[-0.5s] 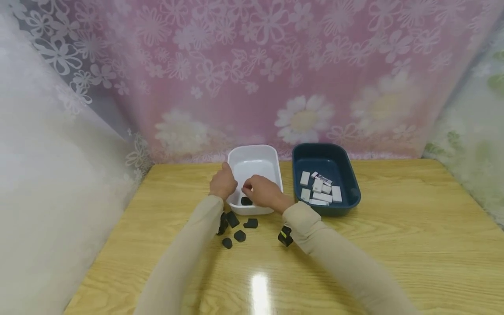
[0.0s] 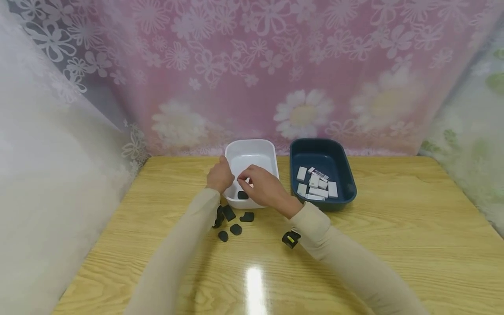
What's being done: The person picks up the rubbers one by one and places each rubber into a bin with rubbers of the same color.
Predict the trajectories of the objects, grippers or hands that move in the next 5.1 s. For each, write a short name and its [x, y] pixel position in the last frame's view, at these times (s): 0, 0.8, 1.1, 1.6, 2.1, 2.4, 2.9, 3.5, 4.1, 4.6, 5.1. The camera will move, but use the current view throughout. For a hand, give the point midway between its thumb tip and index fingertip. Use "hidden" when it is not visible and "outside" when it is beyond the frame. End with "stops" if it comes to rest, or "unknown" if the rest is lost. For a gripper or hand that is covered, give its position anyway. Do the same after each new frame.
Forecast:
black notched rubber: [247, 217] [247, 217] [247, 217] [244, 219] [244, 220] [246, 225] [248, 230] [248, 199] [252, 185] [254, 193] [254, 197]
right hand: [244, 183] [248, 218] [250, 220] [250, 220] [251, 221] [252, 225] [253, 231] [250, 201] [256, 188] [258, 194] [260, 199]

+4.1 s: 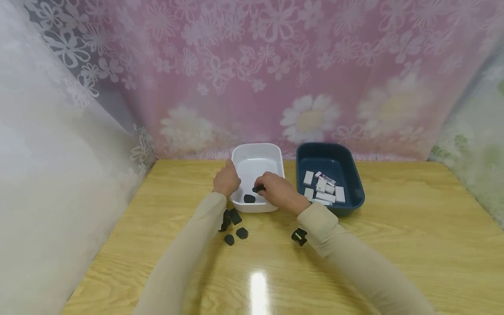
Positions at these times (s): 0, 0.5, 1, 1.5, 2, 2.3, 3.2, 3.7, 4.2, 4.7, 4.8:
black notched rubber: [258, 188] [260, 196] [260, 200] [260, 206] stops
right hand: [262, 191] [264, 198] [266, 202] [267, 205] [263, 198] [261, 197] [240, 243] [243, 242] stops

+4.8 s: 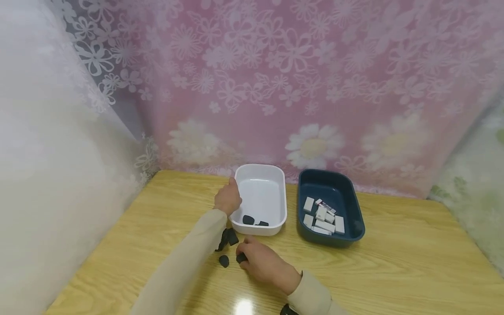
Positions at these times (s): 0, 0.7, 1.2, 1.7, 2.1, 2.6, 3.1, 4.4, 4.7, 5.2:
black hexagonal rubber: [241, 258] [242, 257] [242, 257] [259, 216] [266, 208] [263, 210] [263, 211] hidden [265, 216] [265, 216]
right hand: [245, 261] [245, 258] [245, 258] [260, 219] [268, 210] [267, 213] [269, 213] [257, 212] [247, 235] [242, 241]

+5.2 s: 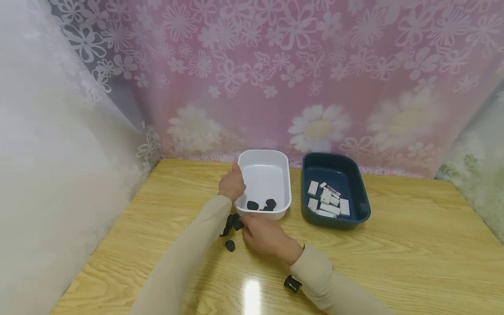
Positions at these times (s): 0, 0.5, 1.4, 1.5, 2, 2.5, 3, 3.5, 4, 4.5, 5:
black rectangular rubber: [237, 223] [237, 222] [243, 233] [244, 235] [248, 239] [251, 239] [263, 189] [259, 186] [259, 189] [258, 194] [261, 195]
right hand: [249, 228] [247, 223] [250, 233] [250, 236] [255, 241] [256, 240] [267, 192] [266, 189] [266, 192] [267, 196] [275, 176]

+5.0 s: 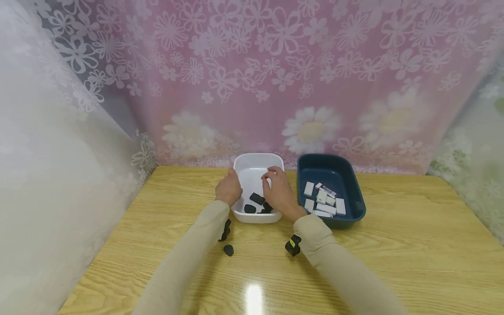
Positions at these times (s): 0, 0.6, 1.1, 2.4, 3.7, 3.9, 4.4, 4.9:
black rectangular rubber: hidden hidden hidden [220, 215] [217, 188] [227, 180] [250, 184] [249, 192]
left hand: [241, 182] [241, 181] [240, 180] [227, 211] [226, 191] [235, 183] [256, 186] [253, 191]
right hand: [270, 179] [286, 174] [285, 177] stops

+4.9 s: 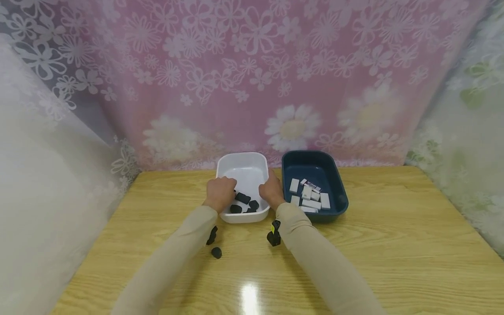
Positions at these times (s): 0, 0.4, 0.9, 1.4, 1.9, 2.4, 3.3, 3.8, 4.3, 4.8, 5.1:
black oval rubber: [191, 235] [191, 235] [191, 235] [191, 235] [191, 233] [192, 234] [195, 217] [216, 189] [236, 182] [247, 186] [252, 187]
left hand: [238, 192] [240, 187] [221, 190] [207, 215] [202, 231] [201, 235] [204, 220] [225, 191] [244, 183] [254, 187] [258, 190]

